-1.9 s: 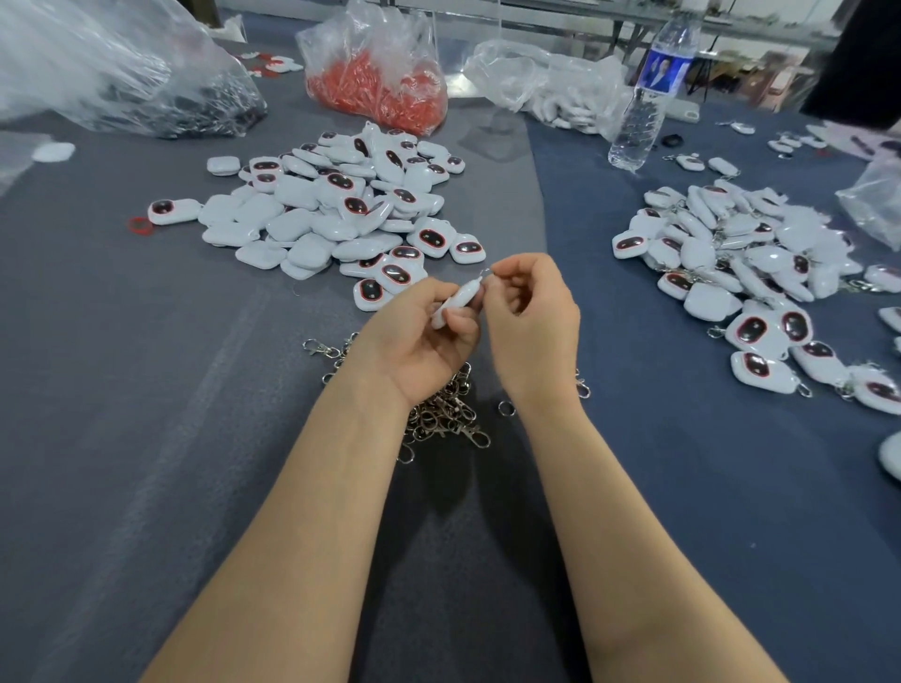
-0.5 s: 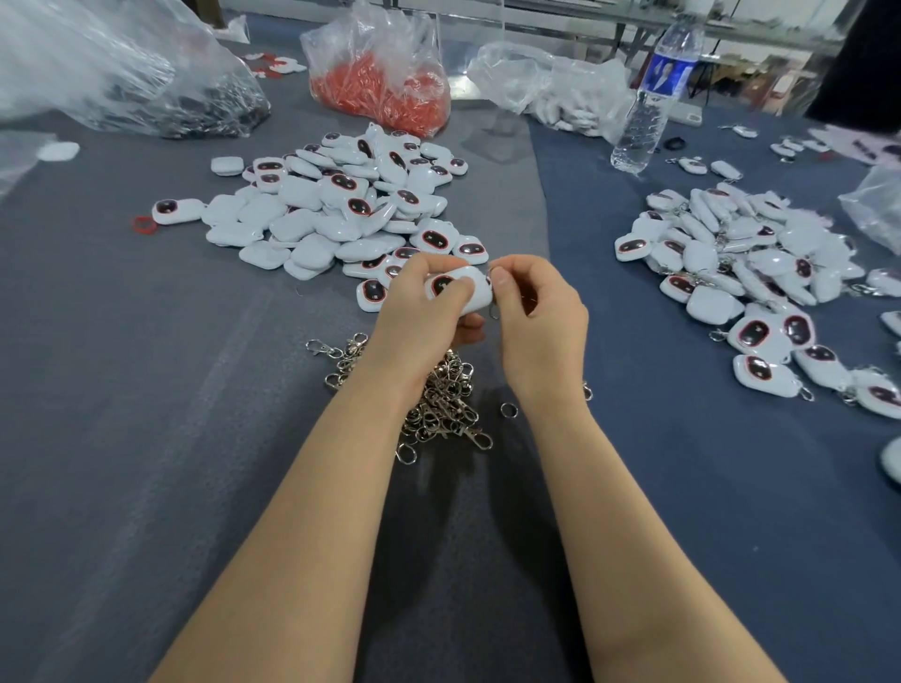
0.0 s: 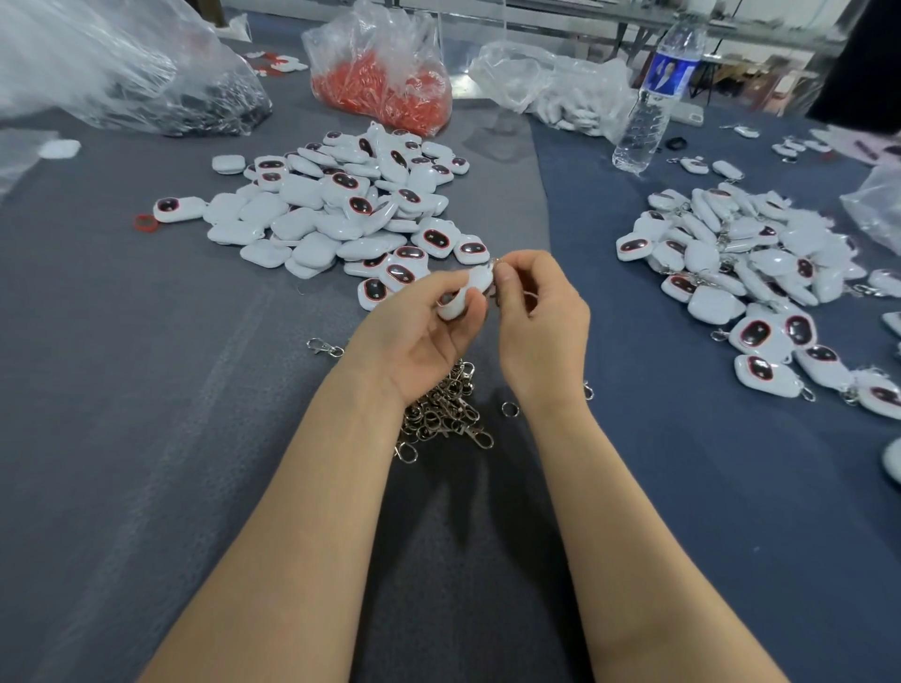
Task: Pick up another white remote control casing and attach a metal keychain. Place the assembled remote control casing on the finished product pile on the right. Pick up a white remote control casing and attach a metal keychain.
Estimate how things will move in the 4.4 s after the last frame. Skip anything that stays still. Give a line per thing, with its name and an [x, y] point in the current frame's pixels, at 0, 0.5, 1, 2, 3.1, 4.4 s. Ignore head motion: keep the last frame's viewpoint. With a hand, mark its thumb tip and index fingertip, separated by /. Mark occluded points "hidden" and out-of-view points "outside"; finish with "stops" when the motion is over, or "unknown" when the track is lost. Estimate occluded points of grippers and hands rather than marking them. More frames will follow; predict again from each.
white remote casing with red-rimmed buttons: [466, 290] [448, 284] [529, 298] [747, 305] [749, 337] [749, 337]
white remote casing with red-rimmed buttons: [404, 276] [404, 276] [404, 276] [404, 276] [406, 278] [423, 280]
metal keychain clasp: [524, 294] [485, 301] [564, 338] hidden [731, 375] [731, 375]
left hand: [472, 273]/[489, 269] [449, 273]/[458, 259] [520, 287]/[501, 270] [721, 294]/[727, 326] [406, 267]/[396, 261] [466, 283]/[468, 287]
right hand: [506, 265]/[491, 271] [490, 282]/[486, 288] [538, 286]/[533, 305] [740, 316]/[731, 301] [423, 316]/[454, 252] [498, 293]/[478, 274]

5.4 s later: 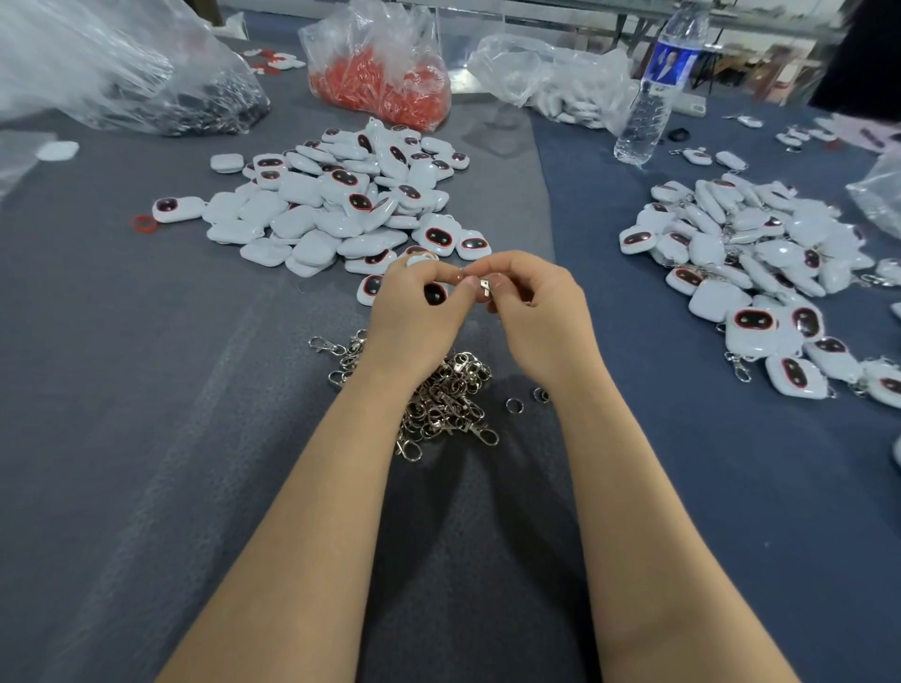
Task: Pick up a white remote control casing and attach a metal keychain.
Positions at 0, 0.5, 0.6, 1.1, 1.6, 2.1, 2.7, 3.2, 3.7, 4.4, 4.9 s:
white remote casing with red-rimmed buttons: [427, 277] [420, 275] [424, 275] [434, 269] [434, 271] [435, 267] [441, 269] [446, 274] [476, 302] [473, 302] [458, 285]
metal keychain clasp: [483, 287] [466, 294] [465, 292] [475, 295] [477, 283] [477, 295] [480, 287] [487, 284] [504, 292] [495, 299] [492, 276]
left hand: [473, 274]/[478, 286] [452, 271]/[455, 285] [457, 276]/[457, 287] [467, 278]/[466, 284] [477, 283]/[472, 288] [470, 279]/[467, 284] [471, 282]/[470, 287] [476, 282]/[475, 286] [489, 303]/[479, 277] [485, 303]/[484, 287] [468, 273]/[477, 257]
right hand: [498, 276]/[461, 270] [494, 285]/[479, 276] [482, 278]/[475, 273] [479, 282]/[473, 296] [487, 280]/[478, 284] [483, 280]/[486, 277] [475, 288]/[493, 285] [486, 292]/[496, 284] [508, 296]/[507, 287] [508, 302]/[498, 297] [495, 276]/[495, 264]

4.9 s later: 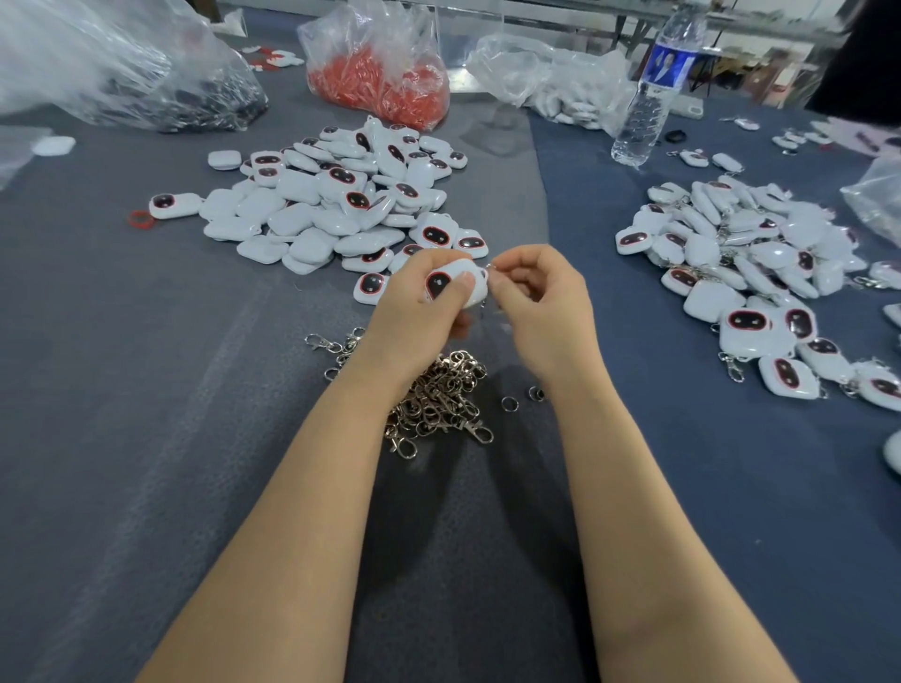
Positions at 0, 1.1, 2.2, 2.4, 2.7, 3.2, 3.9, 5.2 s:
white remote casing with red-rimmed buttons: [455, 283] [448, 286] [445, 284] [437, 289] [439, 287] [435, 267] [431, 279] [778, 331]
metal keychain clasp: [489, 275] [475, 277] [493, 285] [492, 286] [481, 274] [483, 295] [492, 282] hidden
left hand: [464, 272]/[473, 256] [451, 265]/[462, 269] [442, 271]/[446, 273] [441, 269]/[456, 270] [444, 269]/[464, 271] [458, 261]/[449, 250] [432, 261]/[444, 267] [758, 324]/[763, 351]
right hand: [492, 275]/[492, 263] [479, 275]/[480, 267] [473, 278]/[468, 277] [469, 272]/[460, 271] [472, 272]/[464, 261] [474, 286]/[469, 298] [464, 275]/[459, 277] [754, 334]/[749, 332]

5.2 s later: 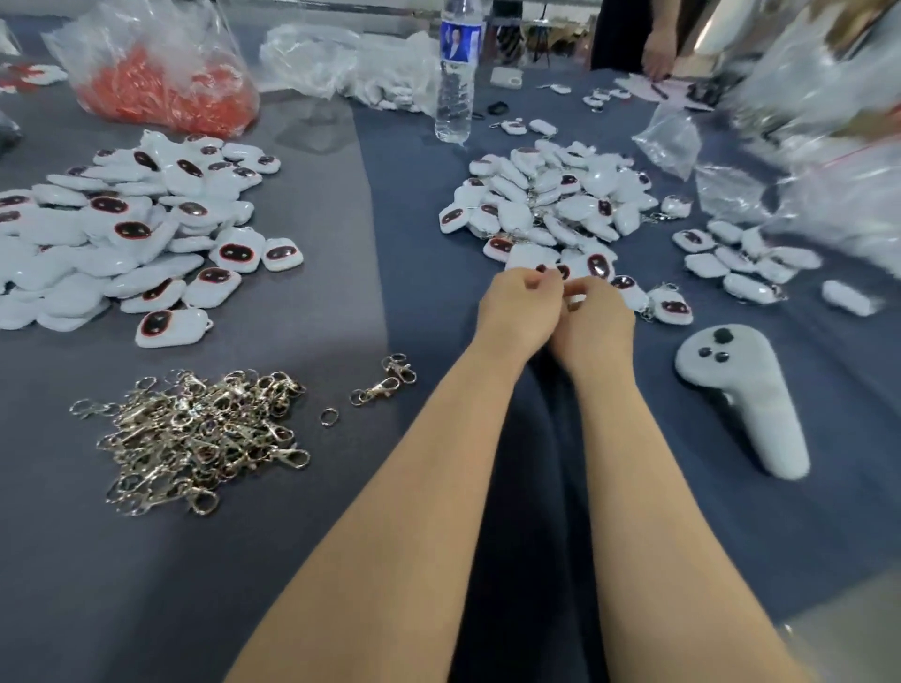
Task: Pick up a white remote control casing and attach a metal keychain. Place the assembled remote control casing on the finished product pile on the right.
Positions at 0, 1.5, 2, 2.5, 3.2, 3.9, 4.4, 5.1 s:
white remote casing with red-rimmed buttons: [559, 283] [566, 302] stops
white remote casing with red-rimmed buttons: [173, 327] [174, 282] [214, 291] [202, 306] [204, 306] [246, 308] [252, 311] [261, 312]
metal keychain clasp: hidden hidden hidden [255, 350] [260, 321] [262, 311] [273, 315] [279, 315]
left hand: [551, 278]/[551, 304] [150, 276]/[134, 257] [183, 272]/[176, 277] [173, 298]/[164, 272] [219, 285]/[227, 281] [238, 287]/[251, 298] [260, 298]/[269, 299] [258, 296]/[267, 298]
right hand: [556, 287]/[557, 285] [181, 320]/[198, 298] [232, 339]/[262, 315] [246, 343]/[244, 354] [266, 294]/[250, 303] [248, 286]/[258, 285] [270, 298]/[263, 291] [274, 291]/[270, 288]

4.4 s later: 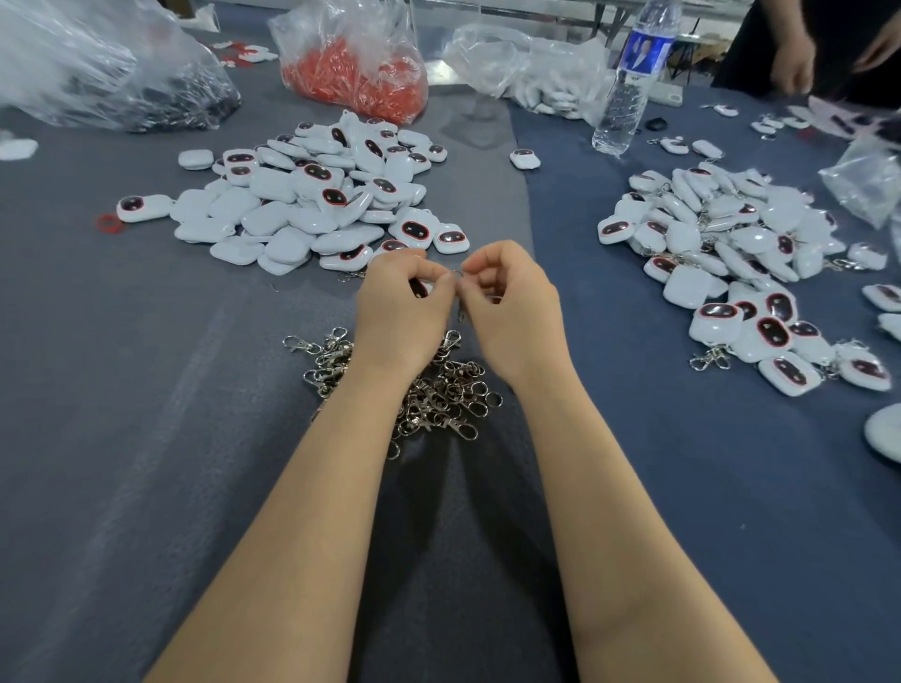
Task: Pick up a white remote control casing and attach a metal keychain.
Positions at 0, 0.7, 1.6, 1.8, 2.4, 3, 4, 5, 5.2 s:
white remote casing with red-rimmed buttons: [420, 286] [427, 288] [425, 290] [430, 295] [449, 289] [450, 292] [437, 296] [419, 286] [424, 287]
metal keychain clasp: [459, 293] [465, 294] [454, 286] [460, 291] [480, 298] [472, 311] [466, 295] [460, 284] [463, 288]
left hand: [448, 275]/[459, 278] [449, 273]/[454, 276] [438, 276]/[445, 278] [448, 279]/[453, 281] [462, 287]/[457, 259] [449, 298]/[457, 264] [451, 282]/[460, 280] [442, 261]/[462, 265] [450, 263]/[462, 267]
right hand: [460, 277]/[461, 270] [466, 272]/[469, 268] [449, 282]/[461, 282] [465, 285]/[470, 285] [492, 287]/[483, 284] [479, 295]/[474, 295] [464, 287]/[471, 286] [463, 265]/[461, 272] [465, 266]/[465, 275]

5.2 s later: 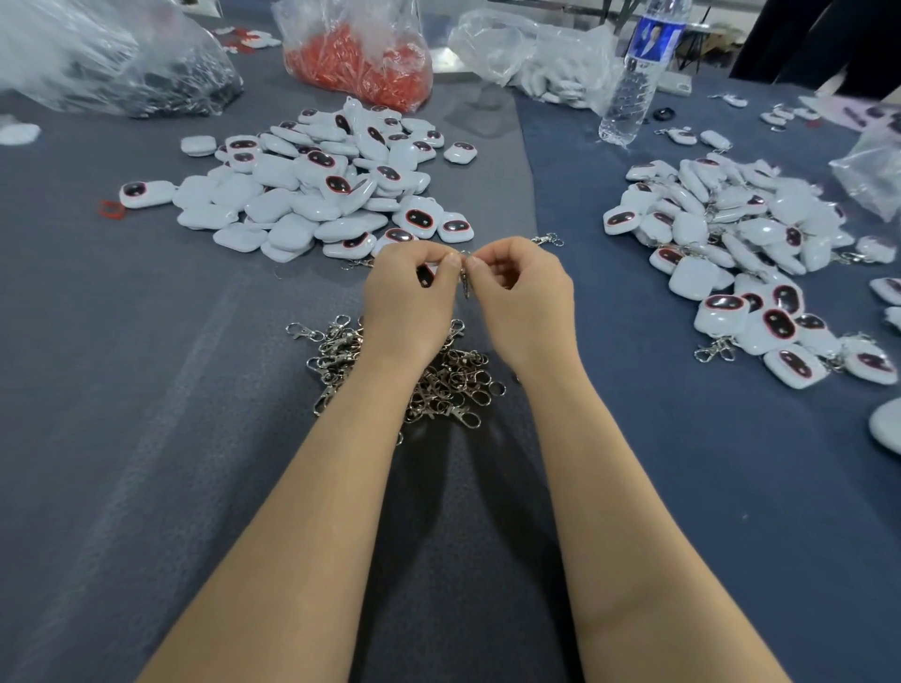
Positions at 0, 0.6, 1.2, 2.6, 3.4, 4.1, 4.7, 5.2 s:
white remote casing with red-rimmed buttons: [425, 275] [440, 282] [438, 282] [437, 284] [446, 274] [444, 279] [445, 263] [445, 260]
metal keychain clasp: [465, 276] [469, 281] [466, 275] [462, 278] [475, 286] [465, 300] [478, 249] [472, 258]
left hand: [451, 250]/[464, 255] [460, 266]/[462, 271] [456, 266]/[459, 273] [447, 266]/[449, 271] [459, 271]/[462, 241] [446, 282]/[459, 254] [450, 250]/[448, 230] [453, 240]/[470, 259]
right hand: [467, 254]/[467, 263] [475, 265]/[475, 265] [473, 266]/[476, 263] [464, 274]/[468, 275] [479, 284]/[481, 279] [467, 290]/[469, 293] [480, 252]/[475, 230] [482, 231]/[475, 238]

